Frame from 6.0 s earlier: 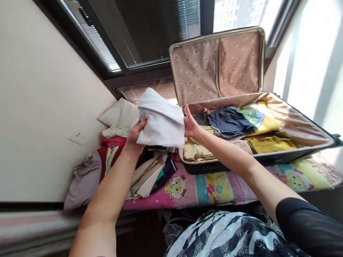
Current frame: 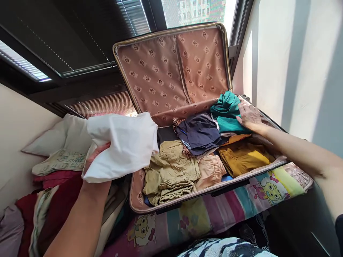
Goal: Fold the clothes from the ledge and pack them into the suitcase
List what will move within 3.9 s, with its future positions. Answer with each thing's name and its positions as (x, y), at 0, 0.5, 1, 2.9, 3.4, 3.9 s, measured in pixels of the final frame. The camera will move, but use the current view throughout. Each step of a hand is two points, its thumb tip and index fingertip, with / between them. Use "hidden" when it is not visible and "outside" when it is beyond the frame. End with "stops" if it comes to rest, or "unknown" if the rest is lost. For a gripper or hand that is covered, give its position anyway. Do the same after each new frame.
white shirt: (122, 145) (139, 146) (155, 147) (192, 144) (194, 142) (196, 151)
teal garment: (229, 113) hidden hidden (234, 121) stops

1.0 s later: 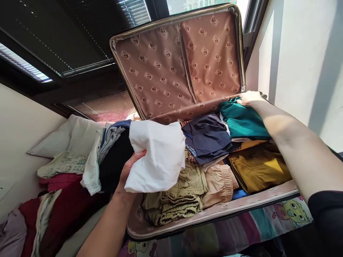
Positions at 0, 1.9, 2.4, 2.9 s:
white shirt: (156, 155) (199, 150) (201, 150) (204, 158)
left hand: (146, 154)/(151, 144) (190, 145)/(182, 142) (194, 127)/(193, 118) unknown

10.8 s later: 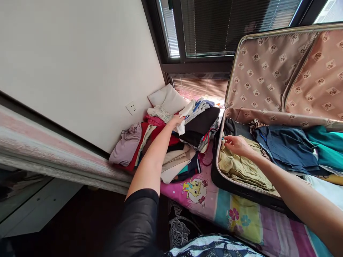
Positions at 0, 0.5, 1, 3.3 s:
cream white garment: hidden (189, 108) (200, 92) (264, 158)
right hand: (226, 144)/(222, 141) (226, 145)/(222, 143) (234, 123)/(235, 116) (263, 159)/(265, 150)

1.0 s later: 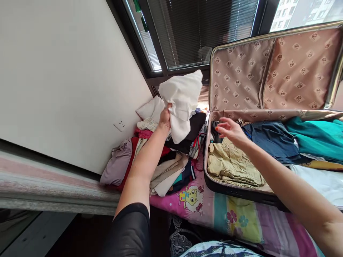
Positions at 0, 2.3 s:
cream white garment: (181, 102) (251, 155)
left hand: (172, 100)/(177, 102) (230, 145)/(231, 141)
right hand: (215, 127)/(217, 119) (251, 156)/(252, 147)

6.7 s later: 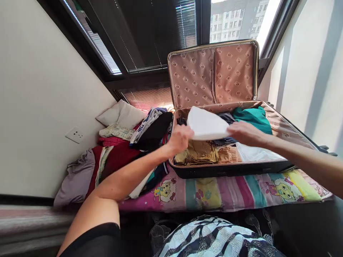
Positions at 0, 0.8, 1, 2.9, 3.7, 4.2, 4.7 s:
cream white garment: (206, 124) (207, 131) (209, 127) (253, 119) (235, 118) stops
white and blue printed shirt: (146, 124) (146, 124) (146, 124) (146, 124) (150, 118) (151, 115) hidden
left hand: (188, 137)/(191, 139) (197, 145)/(204, 136) (193, 132)/(196, 133) (231, 128)/(236, 126) (147, 131)/(142, 126) (141, 127)/(144, 121) unknown
right hand: (230, 134)/(232, 137) (219, 146)/(211, 135) (220, 134)/(220, 135) (240, 129)/(243, 122) (190, 138)/(190, 137) stops

